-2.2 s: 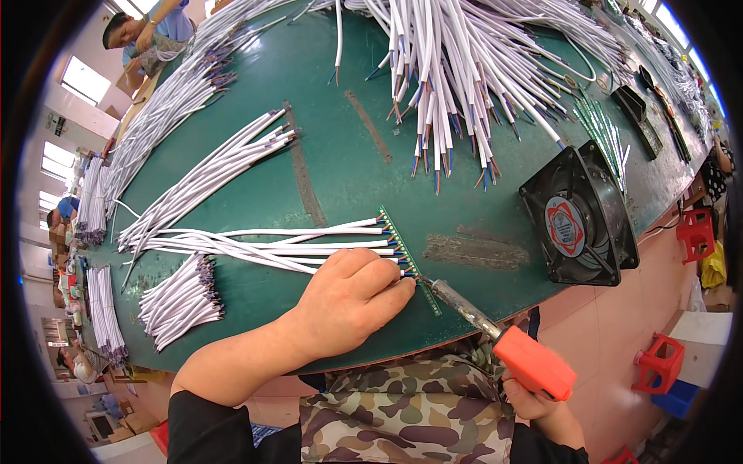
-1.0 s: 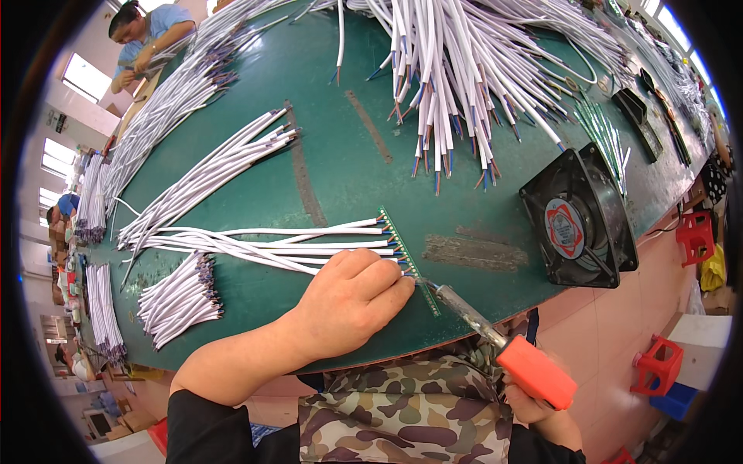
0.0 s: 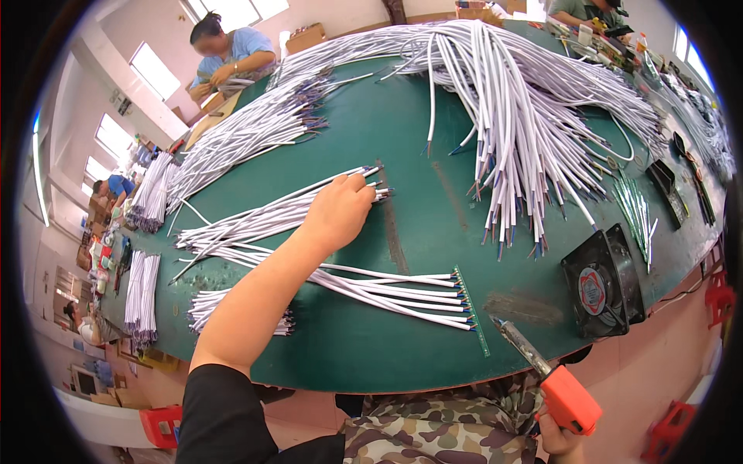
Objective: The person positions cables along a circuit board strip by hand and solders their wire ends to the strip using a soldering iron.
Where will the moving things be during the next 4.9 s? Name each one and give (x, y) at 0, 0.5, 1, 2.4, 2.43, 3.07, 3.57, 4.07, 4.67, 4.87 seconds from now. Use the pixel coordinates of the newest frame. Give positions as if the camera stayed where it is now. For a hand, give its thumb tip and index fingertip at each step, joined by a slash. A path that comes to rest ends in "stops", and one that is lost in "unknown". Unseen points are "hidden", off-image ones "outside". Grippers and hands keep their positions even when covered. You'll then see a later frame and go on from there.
orange soldering iron: (554, 379) (558, 383) (554, 395) (537, 399) (537, 399) (545, 403) (540, 399) (544, 400) (562, 385) (557, 381)
white cable: hidden (322, 264) (347, 293) hidden hidden (353, 300) stops
left hand: (368, 205)/(370, 197) (435, 299)/(468, 284) (451, 344)/(473, 328) unknown
right hand: (546, 414)/(551, 394) (547, 418)/(552, 401) (531, 435)/(545, 416) (527, 425)/(549, 400) (527, 425)/(549, 400) (537, 426)/(539, 420) (533, 425)/(535, 420) (536, 426)/(538, 420) (544, 417)/(552, 394) (544, 413)/(551, 391)

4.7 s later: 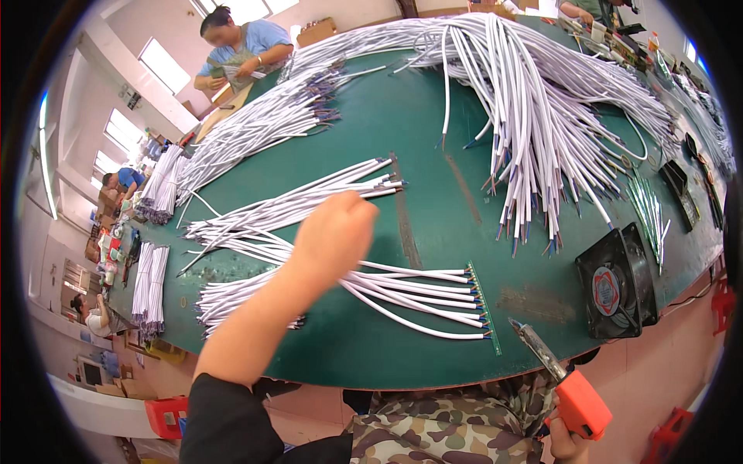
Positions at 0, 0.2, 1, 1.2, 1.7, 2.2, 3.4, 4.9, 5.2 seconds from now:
orange soldering iron: (569, 385) (564, 380) (578, 393) (573, 397) (556, 402) (548, 403) (543, 408) (569, 392) (571, 398)
white cable: hidden (287, 207) (356, 286) (358, 293) (363, 293) (363, 293) (364, 295) (378, 298) hidden
white cable: hidden hidden hidden hidden hidden hidden hidden (307, 195) (363, 263)
left hand: (369, 231)/(376, 220) (334, 212)/(339, 206) (461, 336)/(495, 327) (465, 350)/(490, 333) (457, 356)/(481, 344) (458, 358)/(481, 345) (459, 358)/(481, 342) (390, 210)/(406, 198) (448, 297)/(488, 293)
right hand: (550, 417)/(559, 394) (550, 413)/(557, 391) (553, 426)/(557, 421) (551, 429)/(555, 424) (537, 438)/(544, 426) (530, 440)/(547, 416) (542, 432)/(547, 421) (555, 426)/(561, 407) (546, 435)/(551, 424)

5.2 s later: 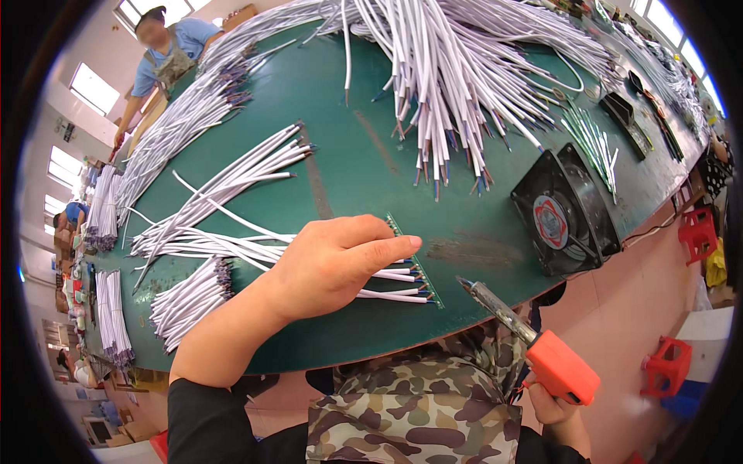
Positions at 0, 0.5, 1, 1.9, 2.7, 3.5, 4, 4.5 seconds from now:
orange soldering iron: (542, 346) (537, 359) (525, 362) (517, 366) (518, 365) (530, 365) (532, 359) (538, 358)
white cable: (273, 234) (287, 265) (293, 260) (295, 262) (294, 261) (293, 262) (284, 256) (279, 252)
left hand: (373, 256)/(413, 245) (410, 318)/(425, 305) (410, 326)/(428, 307) (410, 326)/(431, 308) (410, 327)/(431, 308) (413, 328)/(428, 308) (410, 326)/(431, 308) (397, 316)/(422, 296)
right hand: (525, 388)/(527, 377) (522, 399)/(530, 377) (512, 403)/(522, 378) (513, 394)/(516, 389) (515, 394)/(518, 390) (514, 405)/(524, 381) (516, 402)/(527, 375) (528, 393)/(527, 377)

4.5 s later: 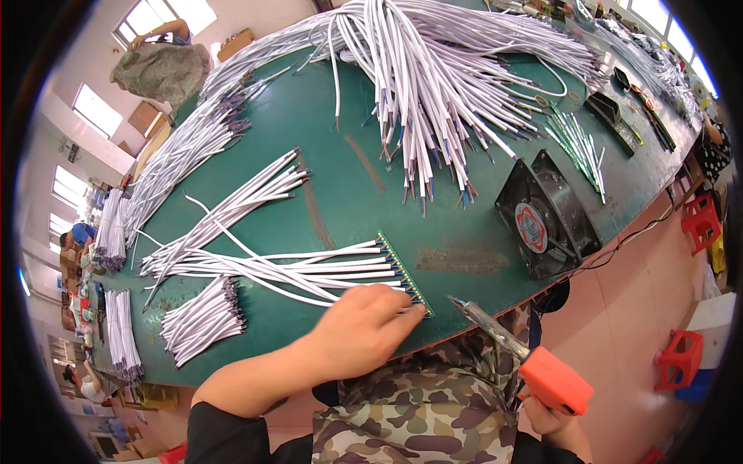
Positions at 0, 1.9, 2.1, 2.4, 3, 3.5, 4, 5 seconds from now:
orange soldering iron: (535, 362) hidden (591, 348) (570, 348) (556, 343) (556, 336) (540, 333) (534, 330)
green circuit board strip with attached cables: (405, 274) (321, 241) (345, 250) (355, 261) stops
left hand: (393, 325)/(415, 305) (182, 254)/(186, 249) (199, 270)/(207, 265) (245, 295)/(252, 252) (397, 297)/(386, 245) (324, 245)/(327, 220) (331, 247)/(329, 239) (331, 234)/(334, 230)

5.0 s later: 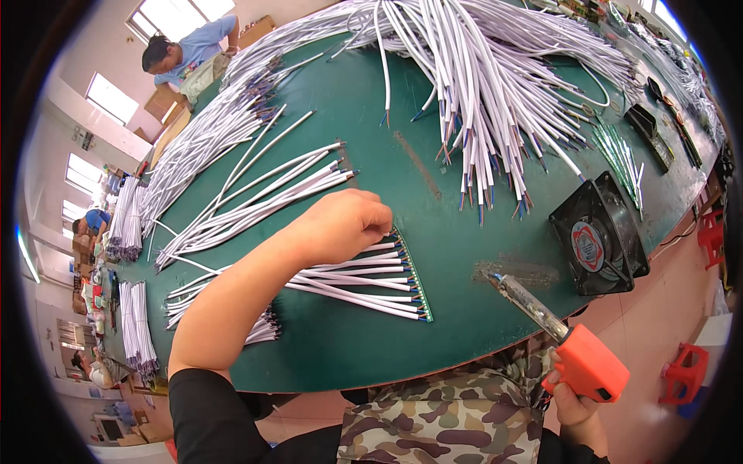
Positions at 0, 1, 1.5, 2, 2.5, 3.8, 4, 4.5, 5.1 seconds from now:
left hand: (376, 237)/(379, 233) (367, 245)/(379, 235) (374, 243)/(377, 244) (379, 245)/(377, 243) (372, 259)/(377, 250) (374, 249)/(385, 250) (378, 263)/(384, 257) (369, 271)/(377, 264) (385, 254)/(388, 250)
right hand: (551, 396)/(559, 359) (551, 393)/(558, 362) (553, 386)/(557, 371) (550, 394)/(562, 356) (550, 396)/(560, 358) (553, 388)/(560, 364) (553, 385)/(556, 378) (553, 389)/(556, 383) (555, 397)/(562, 362)

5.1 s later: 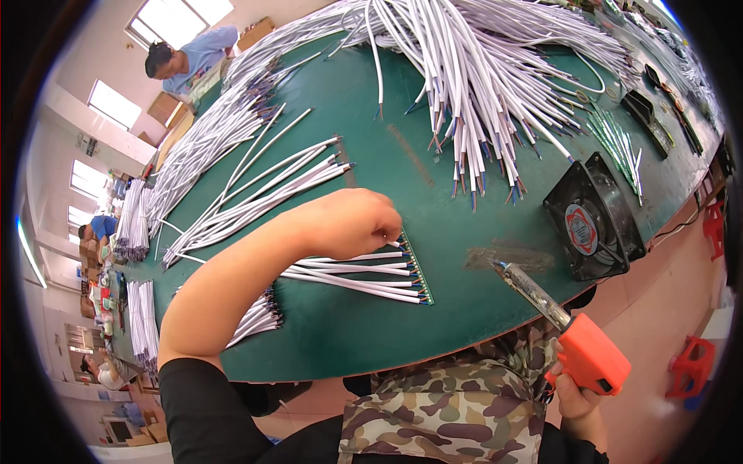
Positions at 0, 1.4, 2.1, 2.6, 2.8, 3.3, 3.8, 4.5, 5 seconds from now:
left hand: (382, 243)/(386, 240) (381, 253)/(386, 250) (373, 277)/(386, 268) (374, 262)/(387, 257) (386, 264)/(391, 258) (391, 252)/(394, 253) (370, 283)/(389, 269) (394, 265)/(398, 262) (386, 271)/(395, 269)

